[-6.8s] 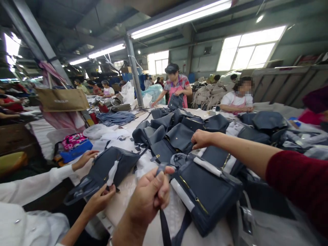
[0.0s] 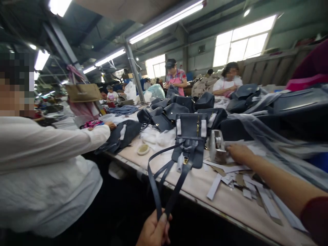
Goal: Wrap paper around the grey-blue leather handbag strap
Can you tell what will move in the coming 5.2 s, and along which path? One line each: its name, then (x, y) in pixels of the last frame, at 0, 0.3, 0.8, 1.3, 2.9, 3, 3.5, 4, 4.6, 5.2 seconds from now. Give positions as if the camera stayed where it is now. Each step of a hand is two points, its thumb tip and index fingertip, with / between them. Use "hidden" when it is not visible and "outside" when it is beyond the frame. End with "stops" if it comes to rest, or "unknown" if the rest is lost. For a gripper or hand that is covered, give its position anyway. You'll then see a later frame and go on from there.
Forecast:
grey-blue leather handbag with long straps: (190, 142) (189, 143) (186, 146) (183, 150) (186, 144) (186, 143) (186, 145) (186, 146) (181, 150) (185, 147)
translucent white wrapping paper strip: hidden hidden hidden hidden hidden hidden (143, 176) outside (158, 221) (164, 231)
left hand: (166, 217)/(171, 223) (165, 218)/(169, 223) (166, 219)/(171, 226) (179, 231)/outside (180, 231)/(179, 234) (173, 212)/(169, 221) (142, 176)/(144, 182) outside (162, 215)/(160, 202) (163, 235)/(166, 227)
right hand: (233, 151)/(230, 154) (219, 182)/(214, 176) (231, 184)/(222, 178) (177, 233)/(168, 224) (179, 206)/(175, 208) (184, 198)/(180, 201) unknown

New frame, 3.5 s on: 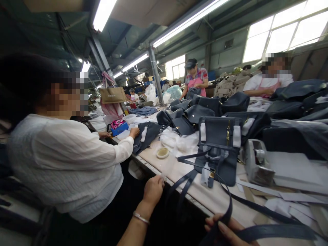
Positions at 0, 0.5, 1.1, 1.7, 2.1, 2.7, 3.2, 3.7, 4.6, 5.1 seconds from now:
grey-blue leather handbag with long straps: (219, 154) (219, 156) (218, 161) (219, 157) (219, 158) (218, 157) (220, 160) (219, 160) (214, 160) (214, 161)
translucent white wrapping paper strip: (163, 180) outside (185, 241) outside outside outside outside outside (192, 239) (189, 240)
left hand: (163, 180)/(165, 187) outside (190, 236)/(186, 217) outside (185, 231)/(185, 231) (173, 218)/(176, 221) (194, 242)/outside (194, 244)/outside (191, 240)/outside (190, 241)/outside

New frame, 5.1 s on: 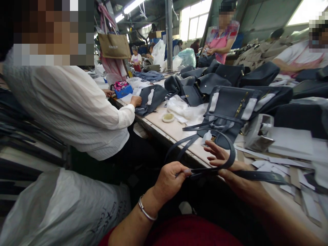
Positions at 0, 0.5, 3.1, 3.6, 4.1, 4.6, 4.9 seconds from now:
grey-blue leather handbag with long straps: (229, 116) (230, 118) hidden hidden (232, 117) (233, 119) (227, 128)
translucent white wrapping paper strip: (188, 172) (191, 177) hidden hidden (223, 199) (236, 208) (203, 204)
left hand: (189, 171)/(191, 176) (194, 177)/(197, 179) (179, 133)/(177, 135) (176, 134)/(174, 137) (156, 194)/(156, 191) (177, 164)/(181, 166) (182, 173)/(182, 170)
right hand: (218, 171)/(210, 163) (203, 168)/(192, 164) unknown

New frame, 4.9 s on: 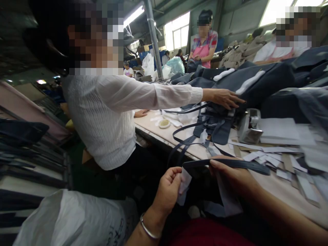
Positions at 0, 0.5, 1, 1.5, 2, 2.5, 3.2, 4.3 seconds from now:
translucent white wrapping paper strip: (205, 202) (208, 204) (215, 203) (217, 202) (219, 202) (219, 202) (204, 186) (190, 199)
left hand: (183, 175)/(183, 172) (184, 174)/(185, 176) (181, 171)/(182, 175) (182, 171)/(182, 175) (182, 172)/(184, 174) (183, 173)/(185, 175) (193, 173)/(194, 175) (189, 190)/(193, 192)
right hand: (211, 160)/(214, 173) (216, 161)/(217, 171) (214, 161)/(214, 169) (213, 161)/(212, 168) (212, 160)/(213, 168) (211, 161)/(212, 169) (196, 170)/(190, 170) (186, 154)/(183, 157)

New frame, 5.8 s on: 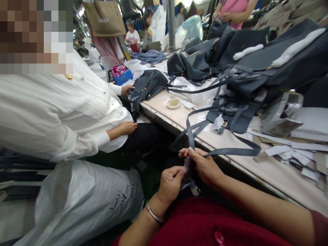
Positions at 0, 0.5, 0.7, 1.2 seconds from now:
grey-blue leather handbag with long straps: (231, 116) (253, 111) (255, 110) (248, 103)
translucent white wrapping paper strip: (187, 174) (193, 160) (194, 154) hidden
left hand: (186, 170)/(189, 173) (189, 161)/(190, 167) (195, 153)/(192, 157) (206, 133)/(203, 142)
right hand: (188, 150)/(184, 156) (213, 108)/(207, 114) (203, 125)/(197, 137) (223, 100)/(223, 105)

